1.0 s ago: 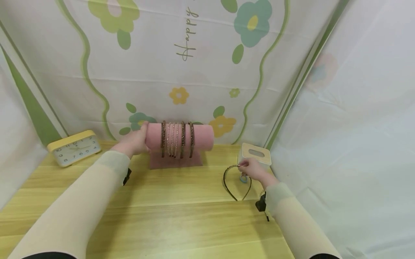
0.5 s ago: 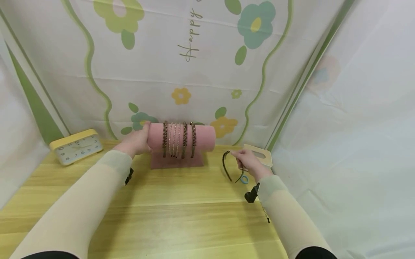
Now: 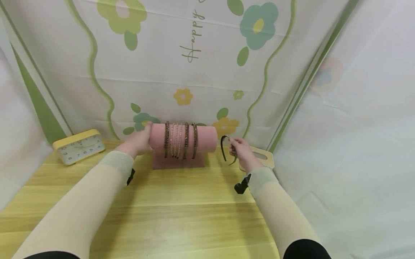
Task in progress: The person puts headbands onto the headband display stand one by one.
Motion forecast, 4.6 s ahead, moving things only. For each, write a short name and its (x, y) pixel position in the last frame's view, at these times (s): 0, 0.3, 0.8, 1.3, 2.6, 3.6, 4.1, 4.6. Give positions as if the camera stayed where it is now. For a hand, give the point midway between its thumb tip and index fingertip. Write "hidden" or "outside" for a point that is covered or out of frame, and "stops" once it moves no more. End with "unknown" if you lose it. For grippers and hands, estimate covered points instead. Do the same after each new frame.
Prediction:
dark rhinestone headband: (228, 149) (224, 144) (221, 138) (217, 137) (215, 137) (219, 138) (217, 137) (213, 138)
right hand: (229, 140) (227, 133) (222, 127) (217, 126) (213, 125) (218, 125) (216, 122) (211, 123)

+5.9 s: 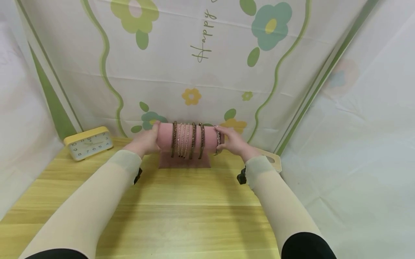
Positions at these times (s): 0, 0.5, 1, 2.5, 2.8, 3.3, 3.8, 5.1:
dark rhinestone headband: (219, 139) (216, 140) (211, 140) stops
thin gold headband: (286, 213) (286, 213) (286, 213) (286, 213) (286, 213) (285, 212) (283, 214) (272, 206)
right hand: (216, 137) (213, 136) (207, 136) (248, 150) (274, 177) (286, 201) (290, 206) (272, 188)

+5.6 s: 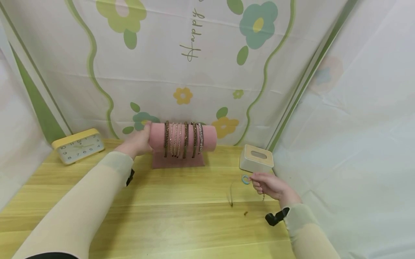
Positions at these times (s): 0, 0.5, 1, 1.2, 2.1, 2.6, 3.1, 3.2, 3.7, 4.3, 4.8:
thin gold headband: (246, 192) (239, 174) (235, 155) (233, 149) (221, 138) (215, 136) (211, 137) stops
right hand: (252, 180) (245, 165) (235, 144) (233, 137) (224, 124) (216, 122) (211, 123) (210, 123) (209, 124) (210, 128) (209, 130)

